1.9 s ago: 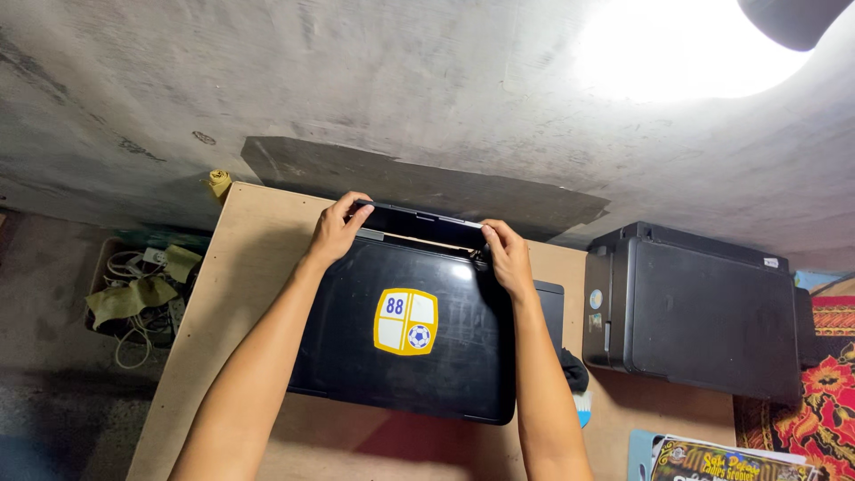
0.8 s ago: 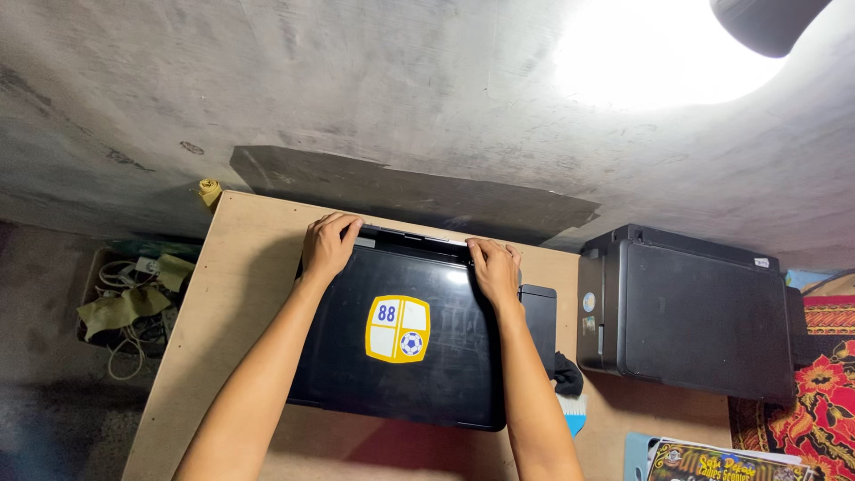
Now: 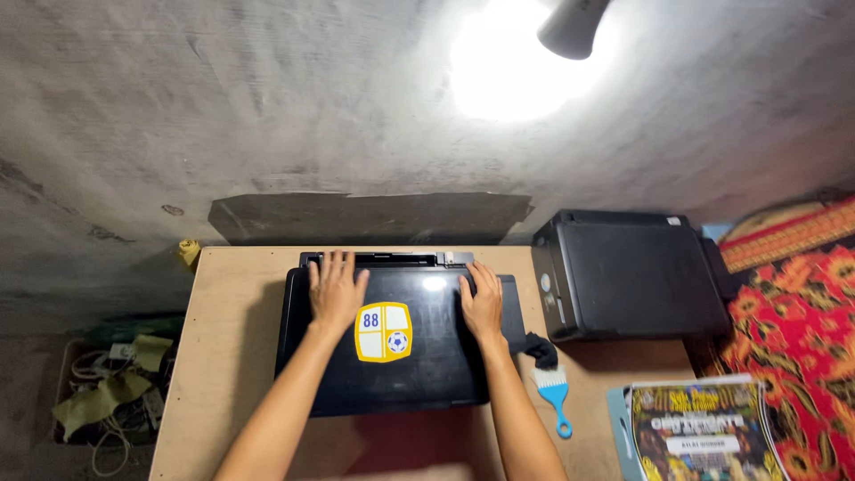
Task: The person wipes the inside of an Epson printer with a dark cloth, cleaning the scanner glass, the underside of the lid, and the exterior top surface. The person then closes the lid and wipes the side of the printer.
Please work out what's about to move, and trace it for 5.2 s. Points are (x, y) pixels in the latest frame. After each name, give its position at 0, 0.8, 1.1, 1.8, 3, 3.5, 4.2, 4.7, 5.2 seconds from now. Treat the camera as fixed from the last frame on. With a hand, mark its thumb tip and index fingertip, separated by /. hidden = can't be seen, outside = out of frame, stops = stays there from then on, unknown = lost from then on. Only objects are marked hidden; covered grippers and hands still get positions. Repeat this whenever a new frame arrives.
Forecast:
dark cloth: (541, 350) (541, 350) (534, 344) (519, 332) (493, 324) (480, 266) (500, 270) (491, 304) (505, 264)
dark gray ink tank cover: (512, 310) (489, 292) (513, 301) (537, 308) stops
left hand: (367, 272)/(349, 248) (428, 332)/(417, 305) (448, 321)/(435, 301) (468, 320)/(464, 296) (471, 317)/(468, 296) (458, 311)/(455, 290) stops
right hand: (461, 278)/(468, 265) (471, 310)/(502, 290) (505, 299)/(509, 293) (519, 345)/(516, 326) (500, 333)/(490, 323) (471, 277)/(467, 264) (509, 275)/(494, 263) (490, 312)/(490, 305) (508, 268)/(500, 251)

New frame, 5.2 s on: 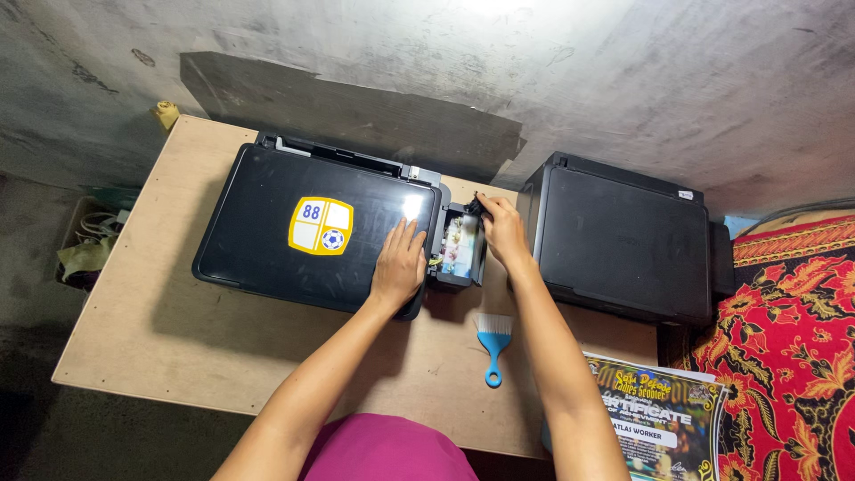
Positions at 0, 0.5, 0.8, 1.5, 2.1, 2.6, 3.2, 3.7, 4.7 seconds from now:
dark cloth: (476, 207) (456, 272) (478, 231) (452, 269) (447, 206) (438, 270) (459, 220) (461, 253) (487, 251)
left hand: (421, 253)/(420, 232) (420, 250)/(420, 230) (420, 250)/(419, 230) (421, 251)/(420, 230) (421, 250)/(420, 230) (422, 252)/(421, 231) (420, 250)/(420, 230) (430, 259)/(429, 239) (434, 256)/(438, 232)
right hand: (483, 216)/(478, 197) (463, 285)/(455, 266) (487, 242)/(477, 226) (463, 283)/(449, 264) (446, 224)/(442, 205) (451, 267)/(438, 261) (459, 228)/(459, 222) (465, 259)/(462, 246) (493, 259)/(495, 245)

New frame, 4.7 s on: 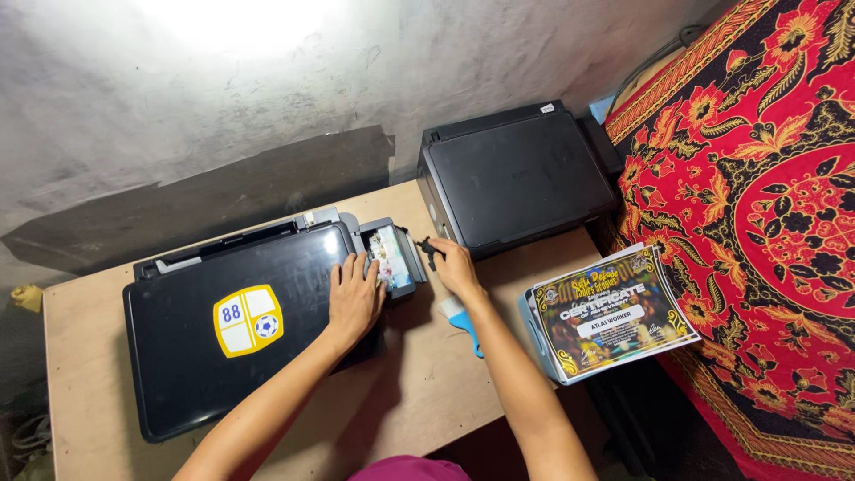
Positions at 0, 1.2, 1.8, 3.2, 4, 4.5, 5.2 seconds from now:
dark cloth: (427, 250) (410, 249) (415, 236) hidden (434, 273) (445, 275) (445, 268)
left hand: (383, 285)/(375, 262) (379, 258)/(373, 240) (378, 256)/(374, 237) (383, 245)/(381, 228) (381, 249)/(380, 232) stops
right hand: (437, 254)/(431, 241) (410, 251)/(408, 242) (419, 241)/(417, 222) (401, 297)/(395, 286) (428, 296)/(425, 274) (438, 292)/(435, 276) (387, 297)/(386, 286)

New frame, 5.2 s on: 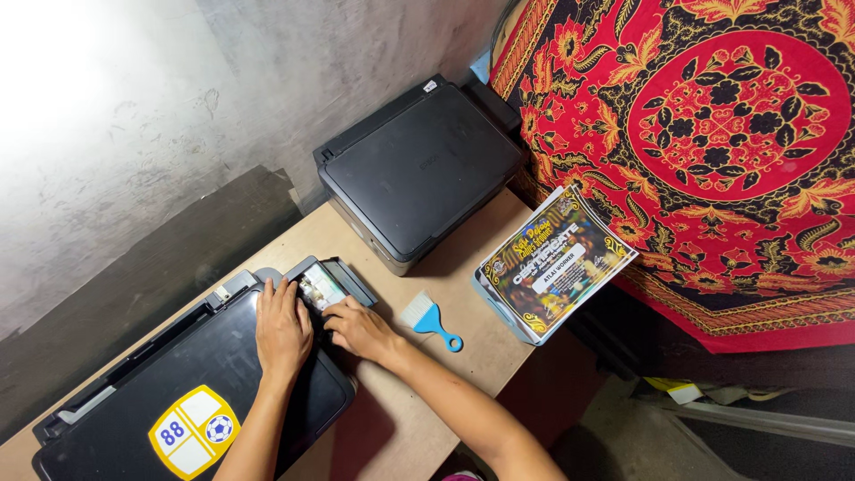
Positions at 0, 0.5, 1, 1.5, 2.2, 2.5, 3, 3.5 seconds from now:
dark cloth: (377, 279) (375, 274) (346, 277) (388, 258) (414, 238) (414, 225) (506, 154) (404, 234)
left hand: (300, 301)/(292, 282) (302, 301)/(293, 283) (306, 299)/(297, 282) (314, 296)/(302, 279) (369, 254)/(358, 233) (390, 233)/(376, 208) (387, 239)/(377, 210) (386, 242)/(375, 213)
right hand: (332, 338)/(326, 328) (379, 281)/(373, 271) (352, 282)/(343, 273) (404, 263)/(390, 253) (419, 259)/(409, 242) (421, 243)/(412, 230) (501, 173)/(498, 157) (421, 255)/(406, 242)

